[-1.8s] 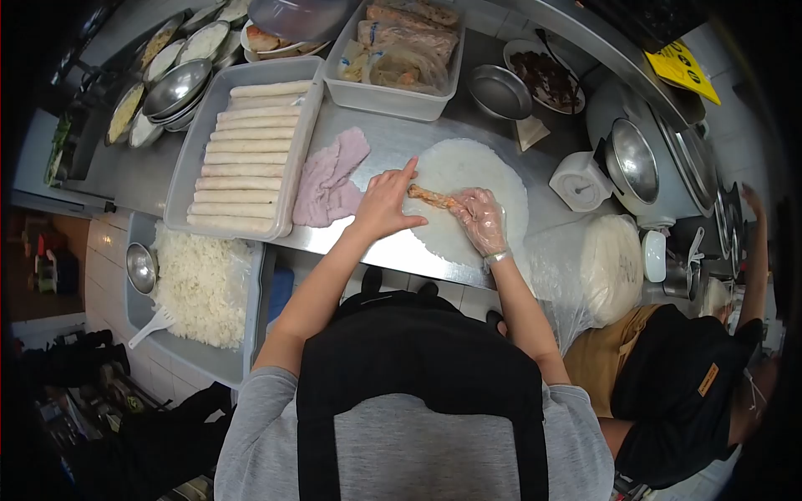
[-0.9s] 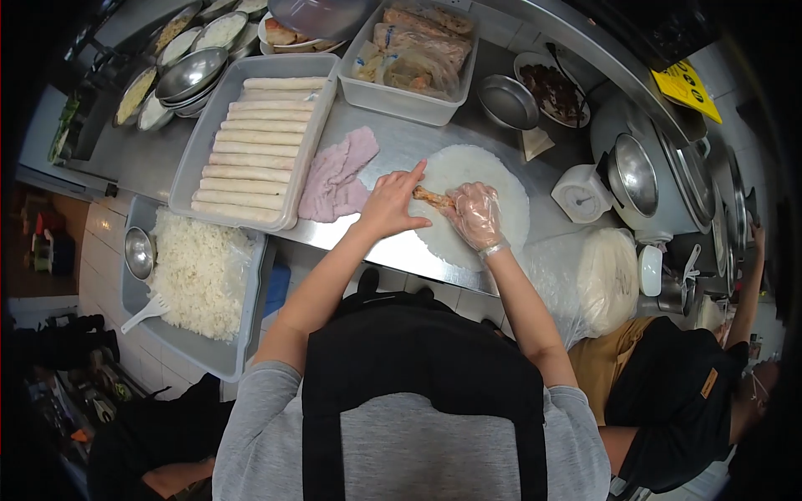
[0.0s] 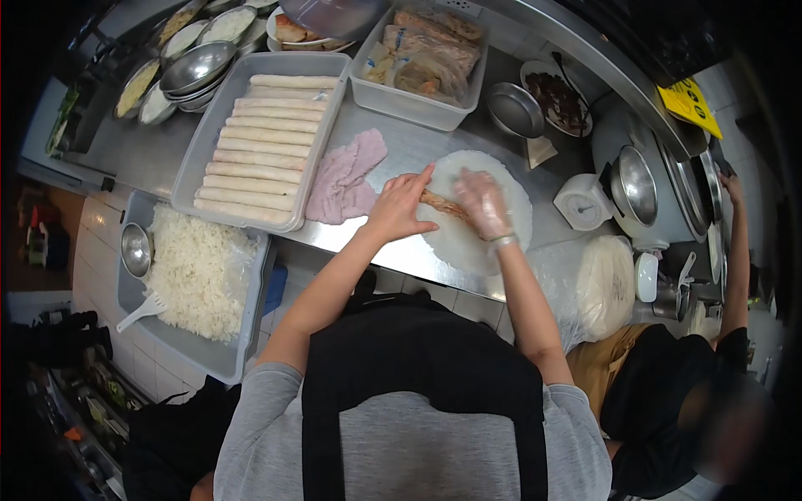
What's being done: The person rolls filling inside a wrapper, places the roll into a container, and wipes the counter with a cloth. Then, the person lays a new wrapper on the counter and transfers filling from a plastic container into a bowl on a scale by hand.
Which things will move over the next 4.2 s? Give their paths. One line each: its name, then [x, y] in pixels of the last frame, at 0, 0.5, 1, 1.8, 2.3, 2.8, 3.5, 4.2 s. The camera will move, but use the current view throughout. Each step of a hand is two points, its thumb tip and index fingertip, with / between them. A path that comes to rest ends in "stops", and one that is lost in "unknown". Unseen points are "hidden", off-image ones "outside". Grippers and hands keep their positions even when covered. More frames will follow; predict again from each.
right hand: [457, 186]/[463, 174] [481, 220]/[483, 203] [437, 215]/[438, 187] [471, 226]/[477, 202] [450, 211]/[452, 193] [426, 198]/[434, 181] [470, 226]/[477, 207] [490, 230]/[501, 206]

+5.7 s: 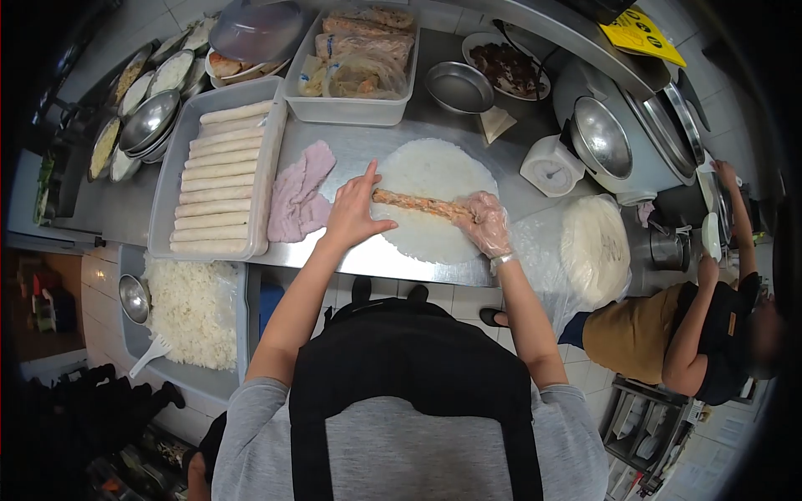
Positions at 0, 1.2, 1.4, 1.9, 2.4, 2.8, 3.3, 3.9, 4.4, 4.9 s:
right hand: [455, 225]/[462, 201] [460, 215]/[463, 189] [454, 213]/[451, 195] [466, 227]/[469, 198] [460, 220]/[465, 202] [475, 224]/[480, 198] [478, 219]/[486, 195] [462, 214]/[460, 199] [437, 209]/[437, 187] [402, 208]/[400, 185]

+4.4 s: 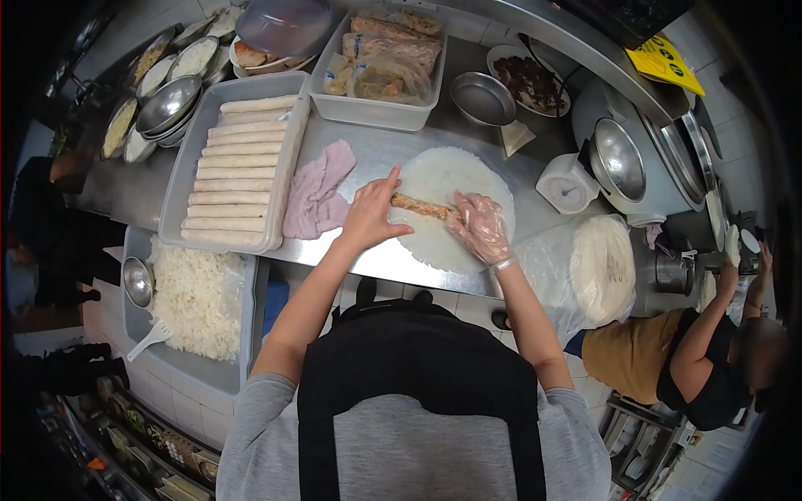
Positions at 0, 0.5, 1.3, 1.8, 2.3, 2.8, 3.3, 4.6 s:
strip of orange meat filling: [439, 212] [442, 214] [446, 213] [448, 213] [449, 214] [456, 214] [444, 216] [444, 216]
left hand: [408, 229]/[396, 163] [408, 228]/[394, 163] [409, 228]/[397, 161] [407, 228]/[394, 161] [409, 228]/[398, 160] [408, 212]/[408, 182] [433, 271]/[442, 252] [377, 307]/[376, 288]
right hand: [454, 218]/[456, 196] [420, 214]/[420, 191] [466, 219]/[473, 211] [478, 227]/[482, 208] [483, 237]/[487, 208] [500, 238]/[505, 211] [500, 233]/[516, 203] [570, 275]/[563, 281]

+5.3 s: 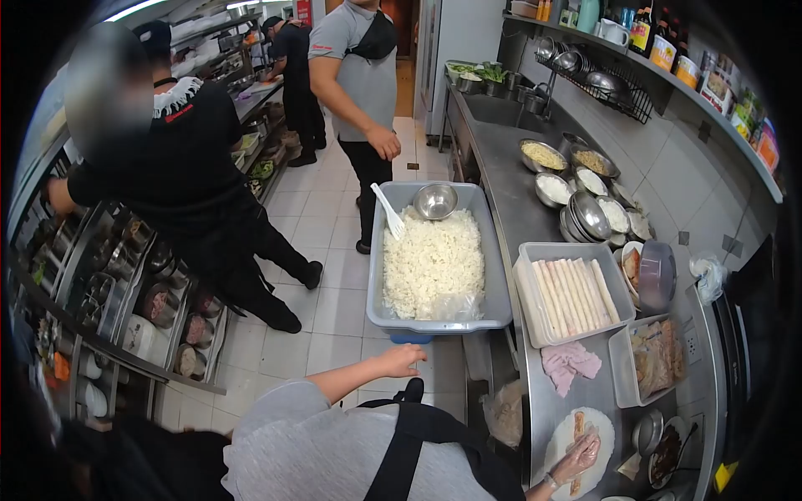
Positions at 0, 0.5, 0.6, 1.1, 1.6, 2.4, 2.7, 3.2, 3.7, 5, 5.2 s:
left hand: [417, 372]/[425, 359] [367, 392]/[362, 384] [366, 397]/[360, 389] [362, 398]/[356, 388] [389, 386]/[389, 375] [551, 451]/[559, 450] [579, 450]/[582, 446] [595, 446]/[602, 442] [586, 448]/[602, 444] [576, 485]/[588, 479] [575, 488]/[586, 482]
right hand: [593, 431]/[587, 428] [607, 405]/[598, 411] [608, 395]/[599, 401] [596, 408]/[589, 406] outside [577, 491]/[591, 490] [569, 482]/[594, 482] [602, 472]/[602, 475] [593, 453]/[599, 451] [610, 448]/[605, 458] [610, 449]/[605, 459]

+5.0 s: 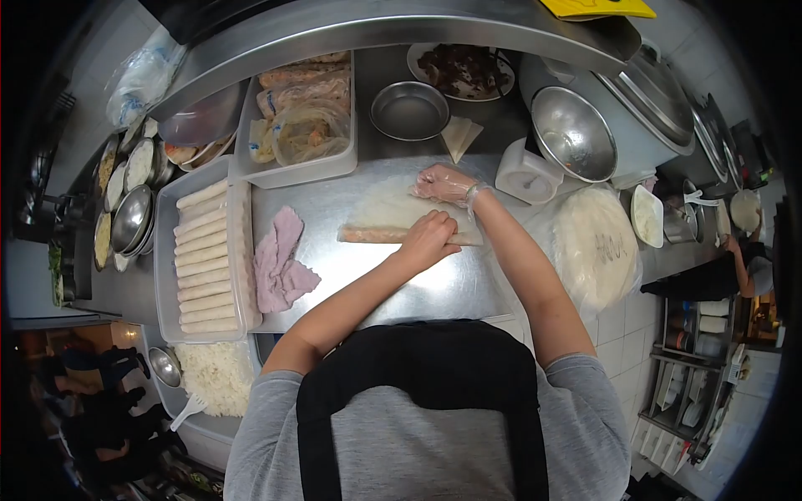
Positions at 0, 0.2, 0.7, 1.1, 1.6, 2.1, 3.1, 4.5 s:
left hand: [456, 247]/[452, 229] [461, 249]/[457, 231] [446, 249]/[436, 226] [378, 247]/[372, 229] [371, 253]/[365, 235] [380, 251]/[375, 235] [425, 251]/[419, 235] [428, 256]/[421, 237]
right hand: [413, 189]/[428, 193] [414, 189]/[430, 192] [379, 186]/[396, 186] [374, 192]/[391, 192] [370, 190]/[385, 193] [372, 191]/[386, 191] [384, 199]/[393, 193] [388, 198]/[396, 191]

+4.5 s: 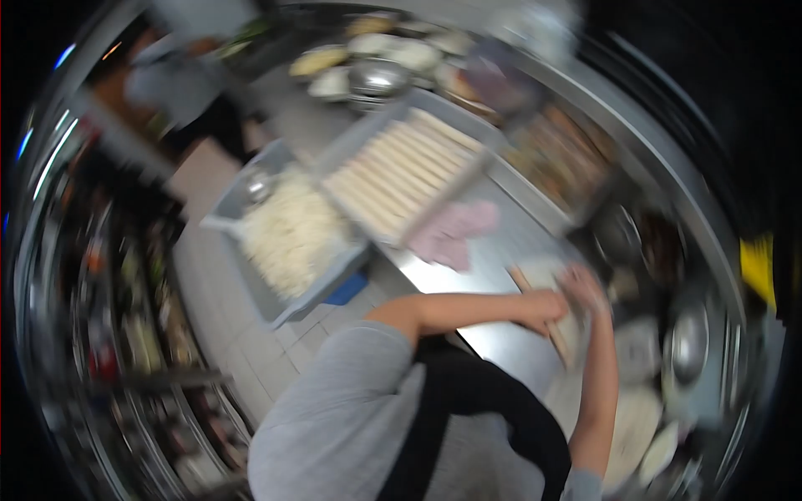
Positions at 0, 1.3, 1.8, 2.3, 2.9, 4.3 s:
round white spring roll wrapper: [549, 311] [556, 312] [553, 311] [554, 306] [560, 295] [549, 297]
left hand: [542, 335]/[552, 318] [532, 312]/[539, 300] [521, 283]/[522, 279] [533, 327]/[559, 311] [546, 314]/[564, 305] [531, 323]/[553, 296]
right hand: [557, 274]/[563, 275] [555, 348]/[573, 343] [570, 351]/[576, 357] [579, 348]/[583, 356] [574, 314]/[575, 311] [619, 234]/[628, 230]

